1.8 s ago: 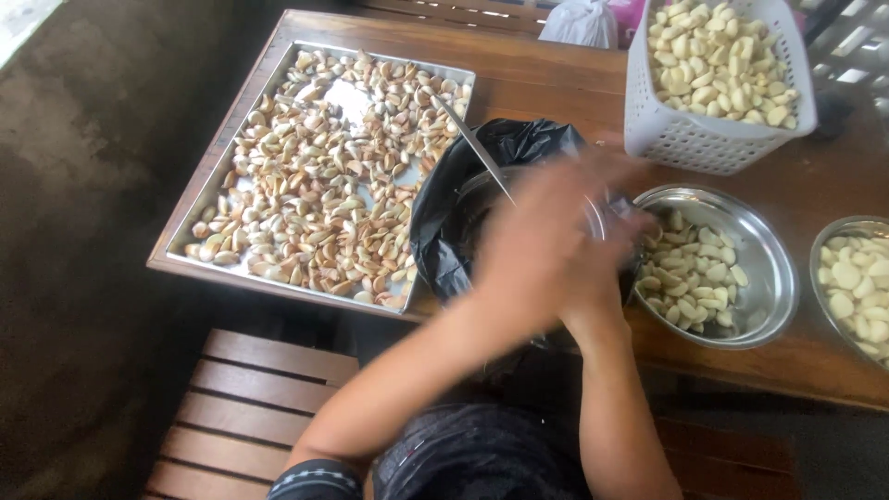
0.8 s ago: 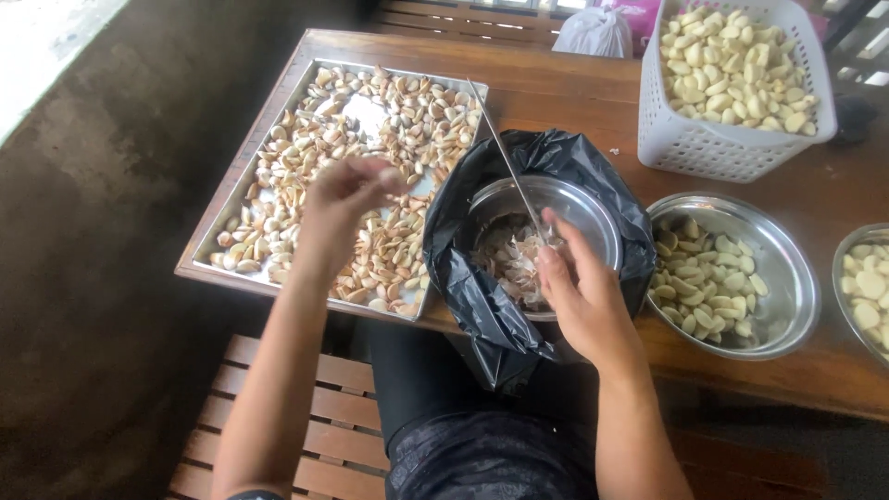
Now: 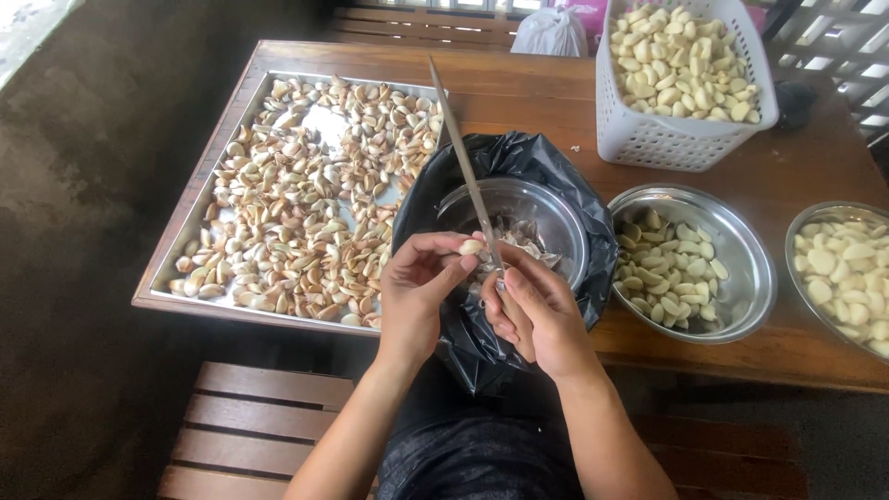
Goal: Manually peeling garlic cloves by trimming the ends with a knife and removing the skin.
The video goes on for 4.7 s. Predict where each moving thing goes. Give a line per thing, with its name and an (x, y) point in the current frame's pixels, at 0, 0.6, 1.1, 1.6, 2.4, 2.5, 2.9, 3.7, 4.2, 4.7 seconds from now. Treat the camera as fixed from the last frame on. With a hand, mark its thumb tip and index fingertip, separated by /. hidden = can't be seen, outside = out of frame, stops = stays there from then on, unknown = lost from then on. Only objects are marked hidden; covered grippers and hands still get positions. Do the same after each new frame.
long knife with wooden handle: (481, 211) (469, 221) (441, 241) (457, 226) (472, 215) (474, 213) (470, 216) (486, 218) stops
garlic clove: (471, 247) (473, 254) (471, 261) (469, 267) (469, 262) (469, 258) (464, 256) (476, 244) stops
left hand: (480, 257)/(467, 239) (480, 264)/(470, 243) (477, 271)/(472, 256) (478, 274)/(463, 259) (484, 272)/(472, 252) (481, 268)/(471, 247) (471, 260)/(462, 240) (479, 251)/(467, 239) (480, 251)/(472, 239) (479, 250)/(478, 230)
right hand: (509, 276)/(478, 243) (502, 281)/(481, 244) (488, 293)/(470, 244) (496, 296)/(479, 257) (496, 283)/(475, 248) (496, 281)/(474, 247) (495, 279)/(479, 245) (508, 270)/(490, 237) stops

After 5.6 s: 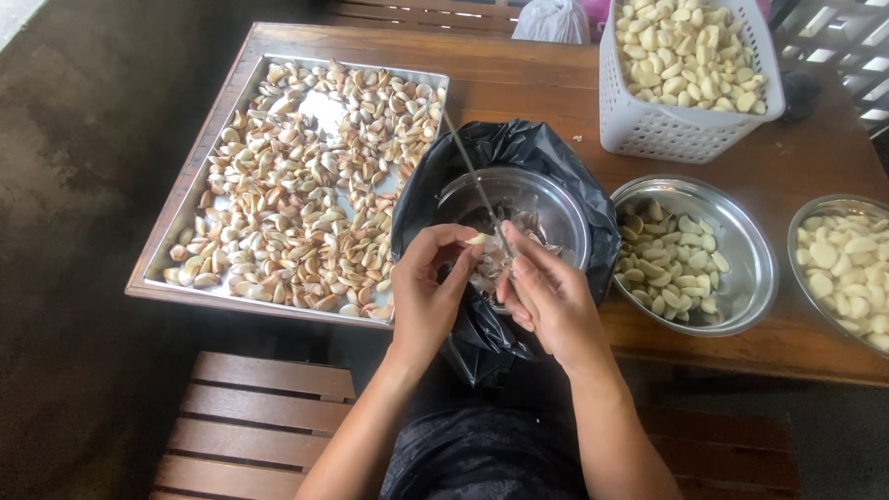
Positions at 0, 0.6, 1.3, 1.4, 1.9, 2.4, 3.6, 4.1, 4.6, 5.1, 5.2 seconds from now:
long knife with wooden handle: (486, 203) (473, 220) (503, 192) (499, 192) (486, 210) (499, 209) (480, 208) (460, 214) (470, 213) (491, 207) (493, 206)
garlic clove: hidden hidden hidden hidden hidden hidden (402, 217) (470, 249) (477, 243) (472, 242) (468, 241)
left hand: (479, 248)/(475, 231) (477, 249)/(478, 235) (479, 247)/(478, 229) (494, 248)/(495, 230) (731, 254)/(753, 186) (317, 212)/(309, 193) (406, 228)/(402, 211) (481, 258)/(474, 239) (477, 256)/(473, 243) (481, 251)/(467, 238) (478, 251)/(463, 238)
right hand: (518, 264)/(505, 226) (509, 271)/(488, 239) (530, 253)/(517, 220) (528, 250)/(515, 223) (501, 253)/(504, 222) (505, 259)/(520, 268) (517, 256)/(498, 224) (508, 281)/(483, 236) (508, 271)/(483, 236) (516, 262)/(485, 235) (517, 262)/(487, 234)

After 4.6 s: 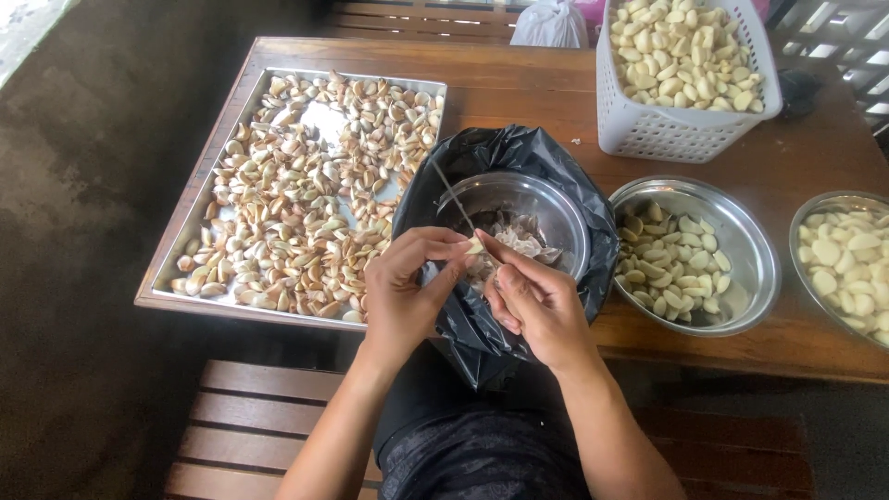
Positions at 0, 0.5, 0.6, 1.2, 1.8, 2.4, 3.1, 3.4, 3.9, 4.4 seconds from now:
long knife with wooden handle: (467, 218) (487, 212) (489, 211) (471, 216) (483, 211) (459, 220) (488, 217) (484, 218) (495, 206) (502, 217)
left hand: (474, 260)/(470, 247) (479, 255)/(465, 242) (476, 255)/(462, 242) (483, 260)/(462, 251) (461, 243)/(453, 229) (460, 244)/(455, 230) (468, 245)/(469, 229) (465, 242)/(470, 222) (474, 258)/(471, 233) (485, 257)/(473, 236)
right hand: (505, 274)/(481, 241) (513, 265)/(482, 239) (514, 266)/(484, 238) (502, 274)/(477, 242) (512, 268)/(487, 235) (507, 279)/(486, 232) (515, 263)/(492, 237) (513, 265)/(487, 241) (531, 258)/(511, 233) (529, 255)/(505, 232)

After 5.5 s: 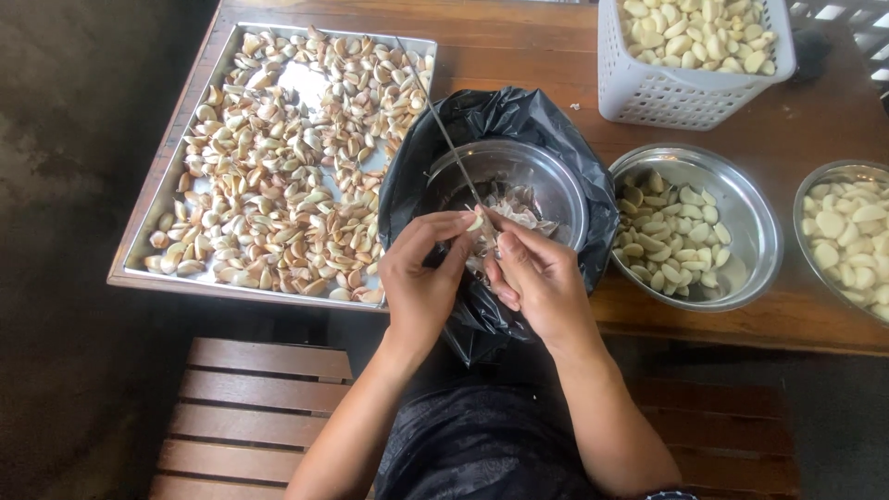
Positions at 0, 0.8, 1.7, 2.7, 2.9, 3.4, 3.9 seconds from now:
long knife with wooden handle: (472, 190) (490, 183) (479, 189) (477, 205) (481, 197) (482, 189) (464, 187)
garlic clove: (475, 221) (455, 214) hidden hidden hidden hidden hidden
garlic clove: hidden hidden hidden hidden hidden (396, 191) (467, 212)
left hand: (477, 229)/(472, 214) (451, 216)/(454, 197) (611, 201)/(620, 139) (350, 225)/(345, 209) (347, 216)/(348, 211) (396, 201)/(388, 170) (469, 218)/(462, 189)
right hand: (503, 241)/(481, 212) (522, 234)/(498, 210) (513, 231)/(509, 212) (495, 252)/(501, 190) (499, 248)/(509, 182) (508, 236)/(506, 192) (503, 248)/(485, 198)

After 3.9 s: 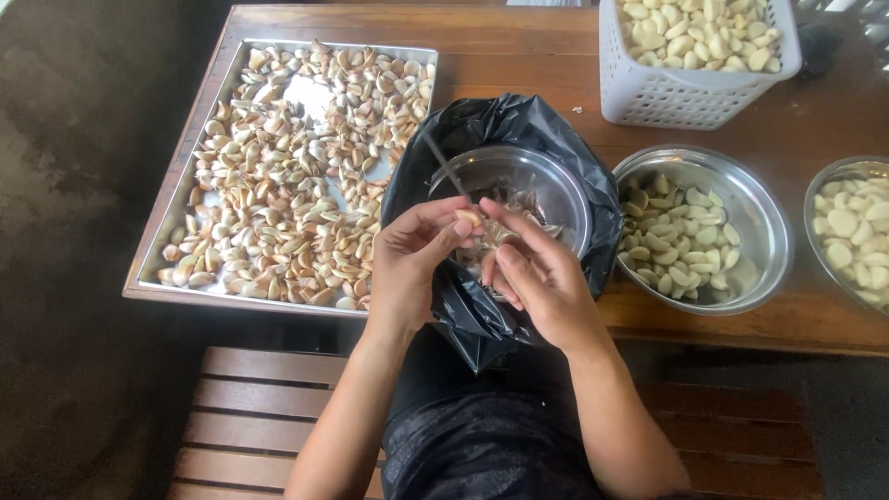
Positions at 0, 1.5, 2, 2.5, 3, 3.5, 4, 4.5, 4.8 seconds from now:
long knife with wooden handle: (464, 194) (443, 223) (449, 214) (462, 204) (489, 181) (467, 207) (472, 199) (479, 194) (492, 188)
garlic clove: (468, 218) (462, 222) (465, 224) (468, 226) (471, 223) (478, 229) (476, 224) (475, 226) (478, 234)
left hand: (471, 225)/(464, 196) (464, 224)/(467, 216) (461, 224)/(464, 212) (482, 236)/(476, 206) (471, 233)/(474, 217) (472, 229)/(472, 207) (470, 219)/(477, 208) (481, 232)/(470, 203) (480, 239)/(473, 216)
right hand: (504, 254)/(486, 204) (487, 272)/(465, 226) (486, 258)/(468, 222) (500, 252)/(481, 224) (527, 237)/(509, 209) (507, 252)/(482, 217) (510, 246)/(487, 219) (511, 245)/(489, 215) (522, 239)/(501, 209)

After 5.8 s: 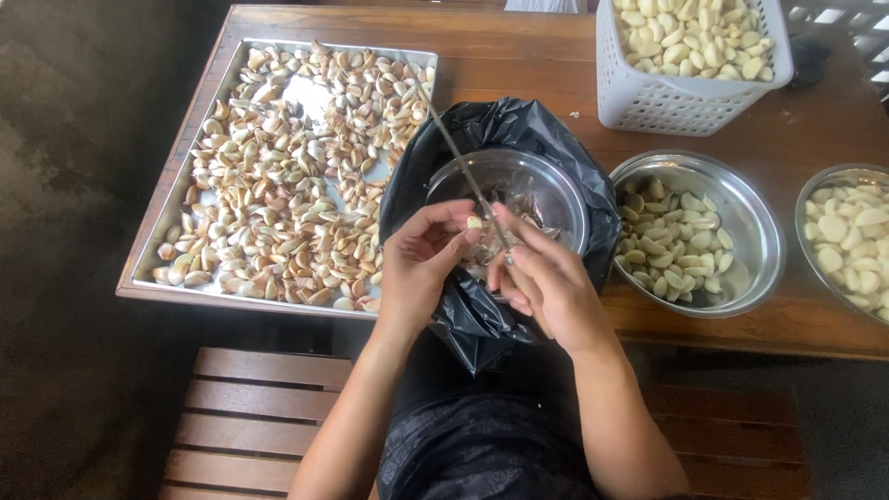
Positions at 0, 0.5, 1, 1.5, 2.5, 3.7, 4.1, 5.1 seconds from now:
long knife with wooden handle: (482, 201) (474, 203) (488, 192) (496, 183) (472, 199) (493, 196) (482, 211) (479, 208)
left hand: (480, 234)/(471, 208) (482, 237)/(466, 203) (471, 226)/(471, 201) (492, 242)/(489, 214) (300, 198)/(308, 191) (383, 224)/(384, 211) (668, 224)/(663, 170) (325, 205)/(328, 203)
right hand: (517, 251)/(494, 208) (511, 253)/(484, 215) (519, 248)/(494, 209) (529, 238)/(506, 213) (479, 244)/(499, 221) (512, 247)/(516, 200) (492, 249)/(506, 198) (493, 256)/(506, 196)

